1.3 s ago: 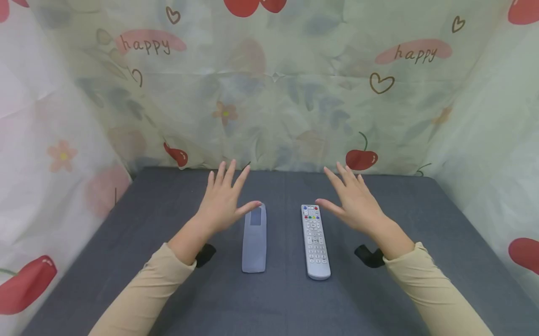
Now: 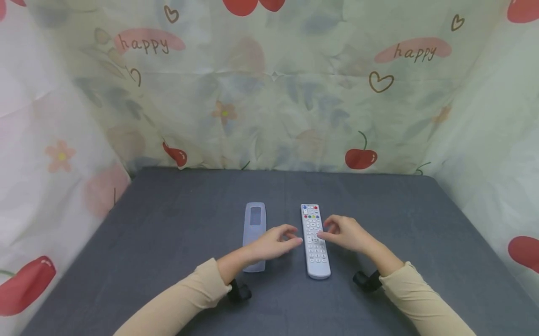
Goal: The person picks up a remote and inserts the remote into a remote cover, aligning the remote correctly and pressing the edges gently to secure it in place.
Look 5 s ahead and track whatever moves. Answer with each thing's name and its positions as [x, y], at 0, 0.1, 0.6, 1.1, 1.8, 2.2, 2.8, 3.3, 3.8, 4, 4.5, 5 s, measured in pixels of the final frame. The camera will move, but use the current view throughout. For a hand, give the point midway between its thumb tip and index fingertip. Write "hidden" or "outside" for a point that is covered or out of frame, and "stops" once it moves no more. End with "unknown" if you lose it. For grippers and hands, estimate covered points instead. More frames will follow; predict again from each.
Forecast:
white remote control: [315, 240] [315, 240] [315, 239] [313, 239] [303, 231] [301, 227] [296, 218] [293, 215] [291, 210] [293, 205] [289, 205] [289, 220]
left hand: [299, 232] [301, 235] [305, 241] [305, 242] [292, 227] [289, 223] [286, 214] [283, 209] [281, 208] stops
right hand: [319, 229] [319, 231] [317, 236] [315, 237] [306, 229] [304, 225] [300, 218] [294, 214] [293, 209] [294, 205] [294, 208] [296, 210]

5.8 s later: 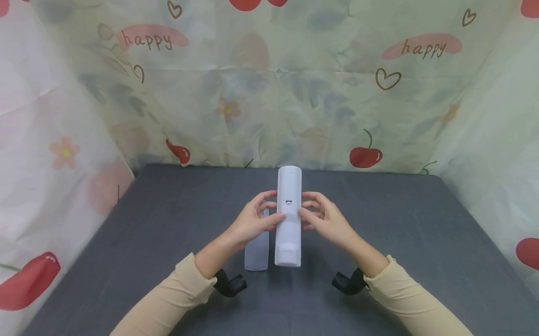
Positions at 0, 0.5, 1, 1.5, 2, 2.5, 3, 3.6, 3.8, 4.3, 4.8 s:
white remote control: [289, 215] [290, 215] [290, 215] [291, 211] [291, 209] [288, 209] [284, 199] [281, 191] [280, 192] stops
left hand: [281, 201] [282, 201] [281, 202] [271, 206] [252, 215] [250, 222] stops
right hand: [299, 202] [295, 205] [294, 206] [295, 203] [296, 201] [293, 200] [290, 193] [287, 186] [286, 186] [285, 188] [282, 190]

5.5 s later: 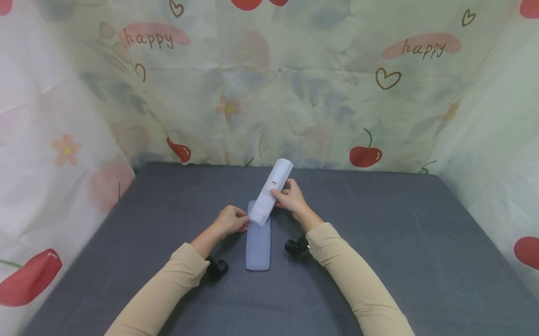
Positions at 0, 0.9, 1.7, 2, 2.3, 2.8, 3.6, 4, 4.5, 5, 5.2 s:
white remote control: [271, 192] [265, 192] [266, 190] [272, 186] [276, 184] [285, 183] [288, 178] [291, 178] [291, 180] [290, 185] [294, 186]
translucent silicone remote cover: [259, 235] [260, 237] [263, 237] [268, 234] [273, 236] [282, 240] [278, 234] [282, 233] [286, 235] stops
left hand: [250, 218] [249, 215] [255, 209] [263, 205] [269, 205] [279, 203] [279, 197] [280, 196] [282, 198] [280, 202] [282, 203]
right hand: [277, 186] [270, 182] [272, 180] [277, 176] [282, 174] [288, 173] [297, 208] [299, 205] [300, 200] [296, 196] [295, 195]

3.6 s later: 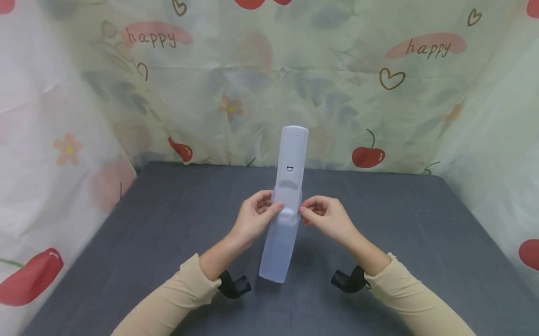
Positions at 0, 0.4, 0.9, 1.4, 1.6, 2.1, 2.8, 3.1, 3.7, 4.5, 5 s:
white remote control: [291, 178] [293, 178] [294, 181] [292, 186] [297, 187] [305, 178] [297, 184] [295, 186] [291, 188] [285, 183] [289, 186]
translucent silicone remote cover: [280, 235] [285, 234] [289, 236] [286, 238] [288, 237] [292, 230] [286, 234] stops
right hand: [299, 209] [302, 205] [302, 201] [298, 197] [297, 195] [303, 187] [298, 191] [296, 193] [298, 196] [301, 202] [302, 206]

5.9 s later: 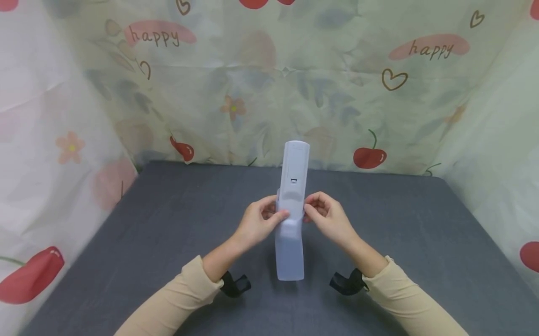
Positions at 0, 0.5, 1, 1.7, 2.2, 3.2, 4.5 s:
white remote control: [292, 190] [299, 192] [306, 185] [299, 191] [295, 194] [289, 190] [295, 191]
right hand: [303, 204] [303, 190] [308, 185] [300, 187] [297, 191] [303, 198] [307, 192]

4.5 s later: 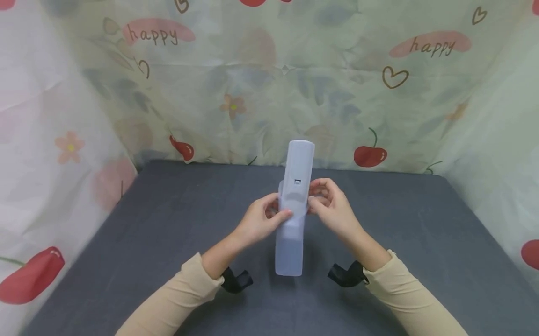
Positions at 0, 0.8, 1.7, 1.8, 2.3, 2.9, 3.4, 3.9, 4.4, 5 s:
white remote control: [296, 190] [306, 191] [300, 198] [300, 199] [296, 202] [291, 198] [296, 201] [298, 203] [297, 204] [305, 202]
right hand: [307, 192] [311, 182] [304, 189] [304, 189] [305, 192] [304, 209] [308, 205] [310, 202] [309, 203] [308, 188]

